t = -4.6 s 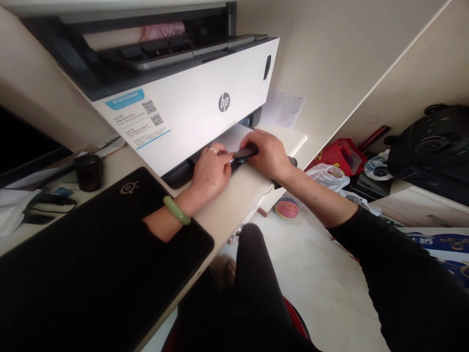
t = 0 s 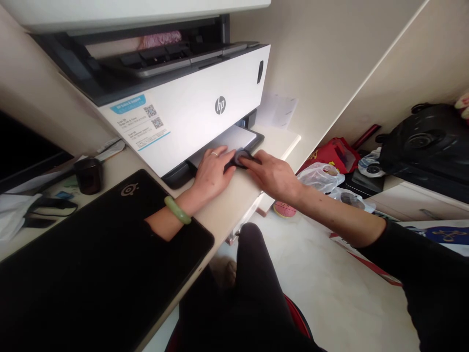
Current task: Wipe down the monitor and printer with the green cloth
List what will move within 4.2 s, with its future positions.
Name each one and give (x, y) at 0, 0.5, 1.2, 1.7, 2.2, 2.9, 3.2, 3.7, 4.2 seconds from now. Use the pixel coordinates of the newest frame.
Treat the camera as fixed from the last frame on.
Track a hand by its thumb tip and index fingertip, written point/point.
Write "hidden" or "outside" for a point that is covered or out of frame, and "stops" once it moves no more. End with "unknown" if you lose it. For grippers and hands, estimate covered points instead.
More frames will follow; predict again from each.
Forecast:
green and dark grey cloth: (252, 162) (250, 172) (260, 181) (260, 182) (260, 183) (233, 184) (254, 178) (261, 189) (247, 191)
left hand: (230, 166)/(235, 151) (222, 167)/(232, 151) (219, 163)/(227, 160) (218, 166)/(227, 157) (210, 158)/(224, 154) (205, 151)/(217, 155) (205, 151)/(214, 155) (207, 148)/(216, 153) (206, 150)/(217, 151)
right hand: (251, 166)/(240, 156) (239, 170)/(232, 164) (252, 155)/(242, 164) (252, 155)/(240, 162) (245, 165)/(235, 161) (219, 182)/(210, 171) (238, 171)/(231, 160) (228, 171)/(226, 161) (214, 169)/(209, 167)

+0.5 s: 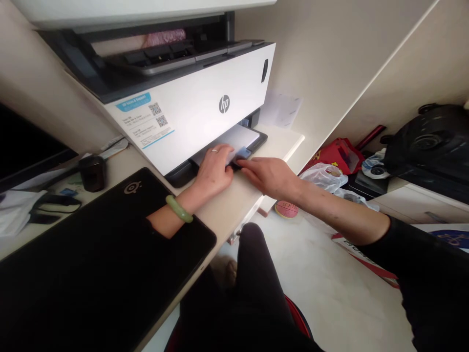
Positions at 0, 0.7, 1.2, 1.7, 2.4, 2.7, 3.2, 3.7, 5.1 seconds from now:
green and dark grey cloth: (253, 172) (262, 181) (262, 182) (263, 183) (236, 183) (257, 178) (264, 189) (249, 190) hidden
left hand: (225, 167)/(234, 150) (222, 163)/(229, 160) (221, 165)/(230, 157) (212, 157)/(227, 153) (208, 150)/(219, 155) stops
right hand: (242, 170)/(234, 164) (255, 155)/(245, 164) (255, 154)/(243, 162) (247, 165)/(238, 160) (221, 181)/(212, 171) (241, 171)/(233, 159) (230, 170)/(229, 161) (216, 169)/(212, 166) unknown

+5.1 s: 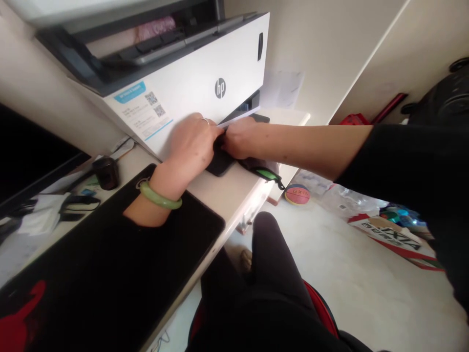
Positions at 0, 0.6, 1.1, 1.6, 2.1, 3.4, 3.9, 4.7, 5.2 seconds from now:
green and dark grey cloth: hidden hidden (274, 157) (276, 151) (274, 162) (272, 145) (282, 145) (283, 149) (279, 155)
left hand: (210, 135)/(220, 140) (207, 137)/(219, 143) (209, 136)/(222, 138) (211, 138)/(222, 139) (212, 136)/(220, 143) (212, 133)/(222, 136) (214, 134)/(222, 136) (210, 137)/(222, 136) (218, 150)/(228, 147)

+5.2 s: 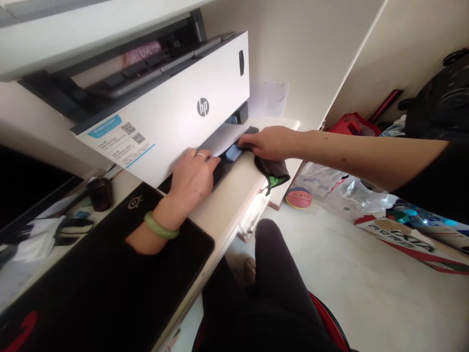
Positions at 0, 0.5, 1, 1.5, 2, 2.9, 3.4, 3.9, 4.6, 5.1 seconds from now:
green and dark grey cloth: (270, 166) (272, 175) (269, 172) (262, 134) (268, 147) (258, 144) (274, 154) (276, 155) stops
stack of white printer paper: (220, 141) (221, 140) (225, 136) (224, 134) (224, 132) (225, 129) (227, 129) stops
left hand: (206, 166)/(218, 162) (212, 161)/(219, 163) (217, 154)/(216, 149) (213, 154)/(221, 146) (214, 154)/(223, 141) (214, 154)/(223, 139) (215, 155)/(225, 139) stops
right hand: (252, 151)/(238, 146) (251, 151)/(239, 147) (254, 148)/(245, 145) (257, 133)/(251, 118) (242, 138)/(231, 131) (245, 136)/(241, 131) (237, 137)/(232, 134) (234, 133)/(231, 135) (229, 135)/(228, 135) (229, 131)/(232, 133)

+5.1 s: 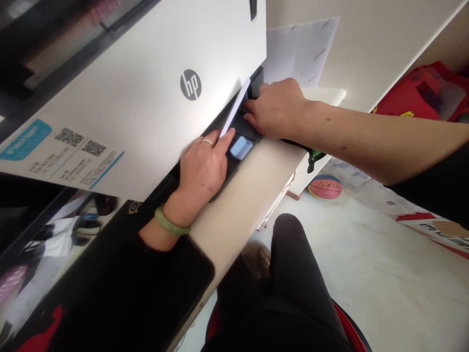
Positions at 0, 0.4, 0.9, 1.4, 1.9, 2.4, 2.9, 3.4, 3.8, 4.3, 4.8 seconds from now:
green and dark grey cloth: (302, 147) (300, 145) (300, 143) (298, 141) (296, 138) (297, 138) (296, 140) (300, 148) (296, 134) (296, 136) (298, 138)
right hand: (232, 116)/(239, 116) (240, 113)/(251, 119) (243, 116)/(243, 105) (248, 112)/(246, 105) (248, 110)/(247, 103) (246, 114)/(246, 104) (258, 112)/(251, 109) (242, 116)/(243, 105) (243, 116)/(239, 101) (247, 113)/(237, 105) (250, 114)/(237, 107)

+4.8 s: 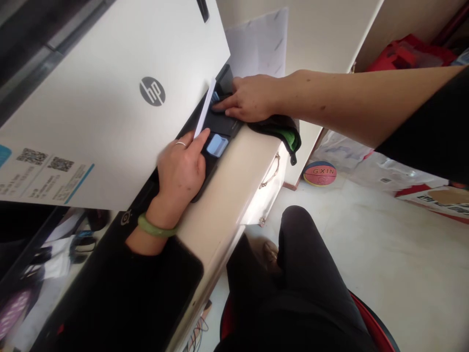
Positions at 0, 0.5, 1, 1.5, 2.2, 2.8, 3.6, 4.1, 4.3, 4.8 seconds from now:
green and dark grey cloth: (277, 129) (283, 135) (279, 130) (278, 130) (249, 125) (262, 125) (268, 107) (265, 108) (260, 106) (248, 111)
stack of white printer paper: (203, 114) (204, 112) (204, 113) (202, 114) (204, 113) (204, 114) (204, 114) (208, 120) (203, 121) (201, 129)
left hand: (195, 152)/(207, 128) (196, 153)/(208, 128) (195, 153)/(207, 127) (195, 153)/(206, 128) (194, 152)/(207, 127) (193, 152)/(206, 127) (193, 152)/(206, 128) (195, 151)/(205, 123) (199, 152)/(209, 132) (204, 152)/(209, 138)
right hand: (225, 111)/(214, 107) (224, 115)/(223, 113) (213, 119)/(214, 108) (213, 125)/(217, 109) (233, 128)/(225, 125) (217, 118)/(214, 118) (224, 97)/(224, 72) (233, 104)/(234, 106) (248, 98)/(242, 103) (252, 123)/(239, 119)

